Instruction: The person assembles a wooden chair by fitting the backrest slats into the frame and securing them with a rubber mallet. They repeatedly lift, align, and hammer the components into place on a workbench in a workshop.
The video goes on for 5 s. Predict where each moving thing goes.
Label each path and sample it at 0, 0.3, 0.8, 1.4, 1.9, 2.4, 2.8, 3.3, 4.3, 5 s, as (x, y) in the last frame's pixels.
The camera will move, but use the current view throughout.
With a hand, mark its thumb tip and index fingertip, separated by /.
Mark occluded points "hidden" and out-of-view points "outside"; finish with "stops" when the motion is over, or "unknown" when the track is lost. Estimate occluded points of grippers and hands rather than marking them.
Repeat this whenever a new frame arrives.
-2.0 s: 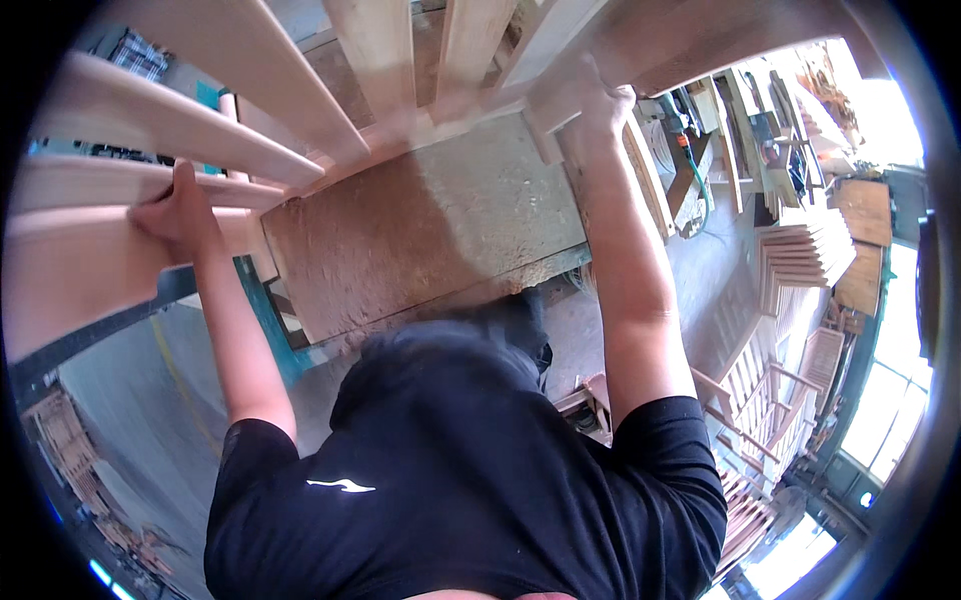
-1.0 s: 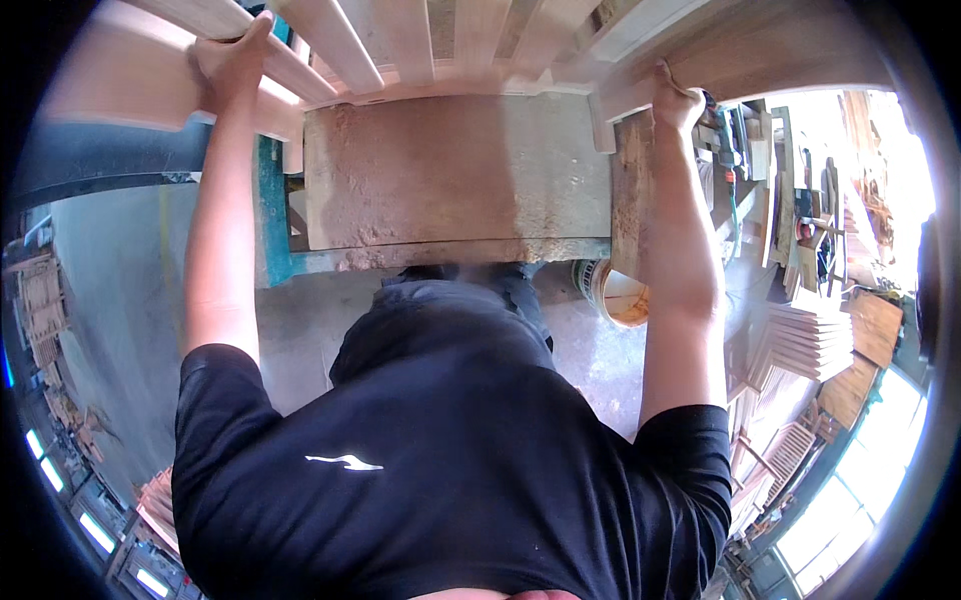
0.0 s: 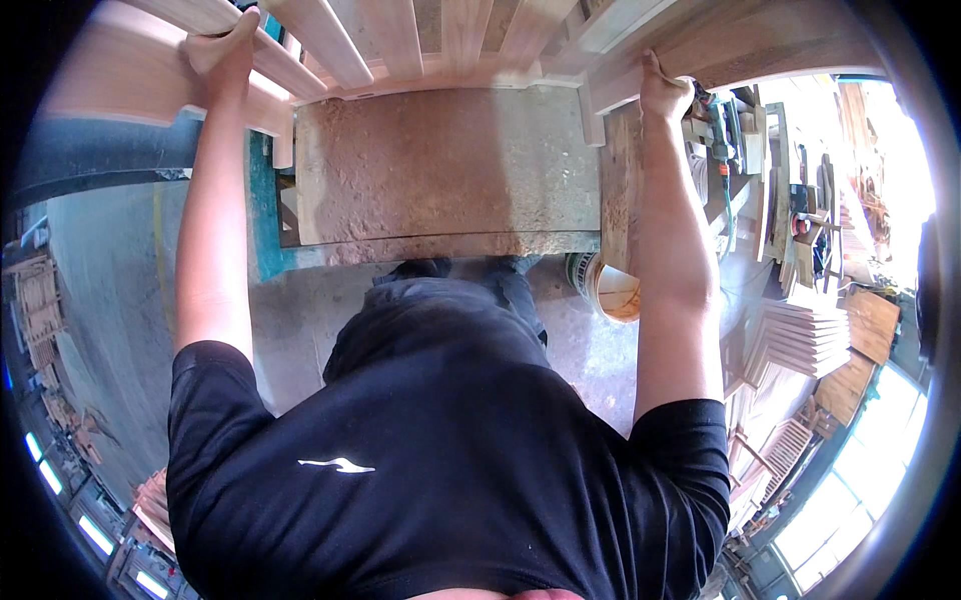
slatted wooden chair backrest frame: (432, 33) (430, 33) (433, 28) (413, 24) (434, 21) (455, 19) (441, 10) outside outside outside
left hand: (256, 7)/(245, 13) (253, 12)/(243, 16) (256, 10)/(242, 13) (251, 9)/(245, 24) (268, 10)/(257, 17) (255, 10)/(237, 16) (271, 11)/(252, 27) (400, 61)/(416, 62) (367, 1)/outside unknown
right hand: (644, 49)/(658, 65) (642, 48)/(654, 65) (645, 49)/(659, 64) (645, 47)/(658, 69) (651, 82)/(661, 87) (678, 210)/(687, 207) (699, 178)/(708, 170) unknown

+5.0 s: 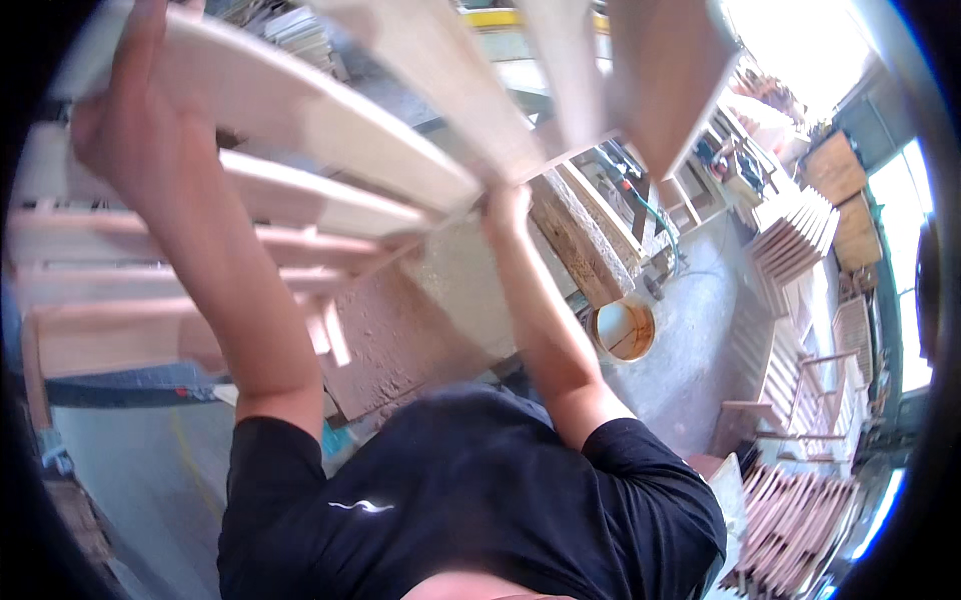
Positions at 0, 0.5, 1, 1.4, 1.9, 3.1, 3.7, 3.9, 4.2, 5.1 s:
slatted wooden chair backrest frame: (330, 142) (315, 171) (310, 152) (368, 100) (356, 156) (376, 197) (377, 191) (381, 192) (380, 200) (380, 207)
left hand: (158, 16)/(138, 22) (323, 80)/(276, 81) (390, 100)/(342, 86) (416, 111)/(370, 95) (269, 300)/(225, 313) (233, 313)/(219, 320) (238, 308)/(229, 319) stops
right hand: (489, 162)/(489, 156) (427, 227)/(417, 239) (424, 244)/(412, 254) (503, 228)/(501, 235) (547, 151)/(549, 153) (538, 146)/(544, 150) (543, 149)/(552, 150) stops

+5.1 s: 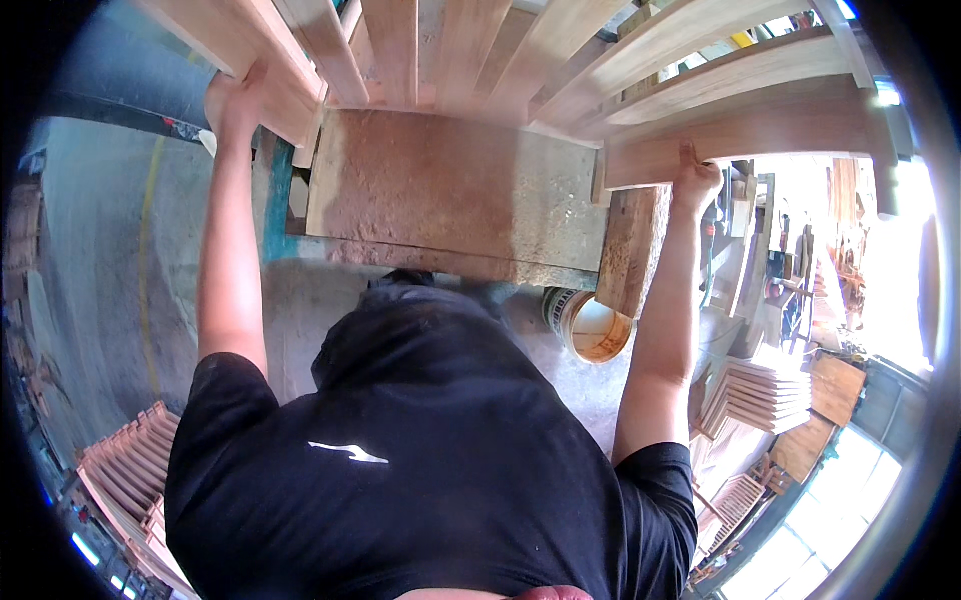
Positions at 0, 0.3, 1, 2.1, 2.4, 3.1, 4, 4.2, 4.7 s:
slatted wooden chair backrest frame: (503, 52) (512, 44) (513, 55) (511, 43) (520, 41) (515, 41) (513, 43) (513, 45) (504, 31)

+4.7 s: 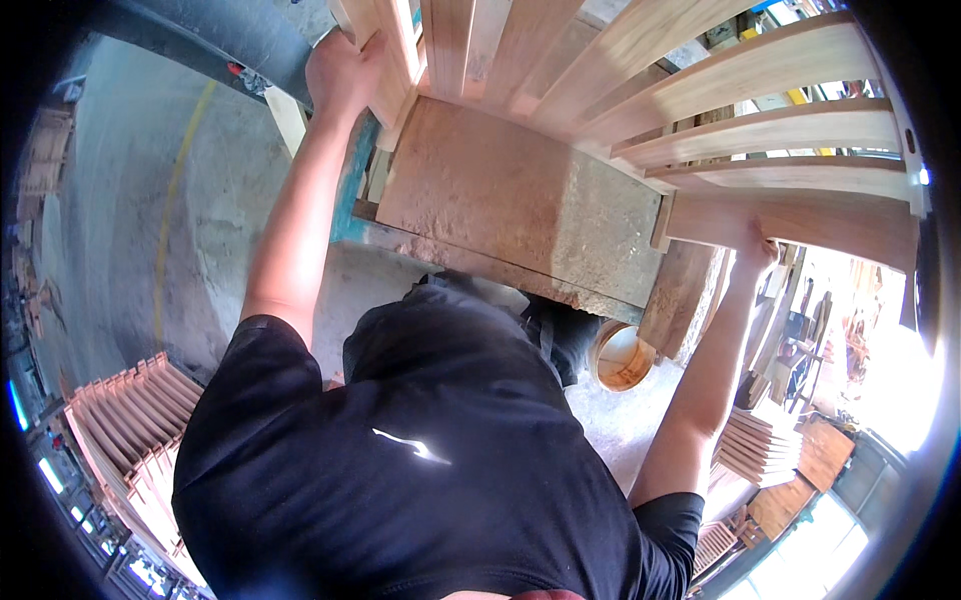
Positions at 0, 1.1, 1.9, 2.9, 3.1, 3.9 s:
slatted wooden chair backrest frame: (623, 67) (630, 81) (629, 79) (630, 77) (625, 80) (568, 39)
left hand: (383, 32)/(358, 40) (381, 33)/(356, 42) (382, 31)/(353, 44) (378, 34)/(355, 40) (381, 33)/(357, 42) (352, 26)/(338, 22)
right hand: (752, 214)/(757, 212) (750, 213)/(751, 214) (752, 212)/(755, 214) (751, 210)/(753, 214) (751, 211)/(751, 212) (697, 308)/(691, 311)

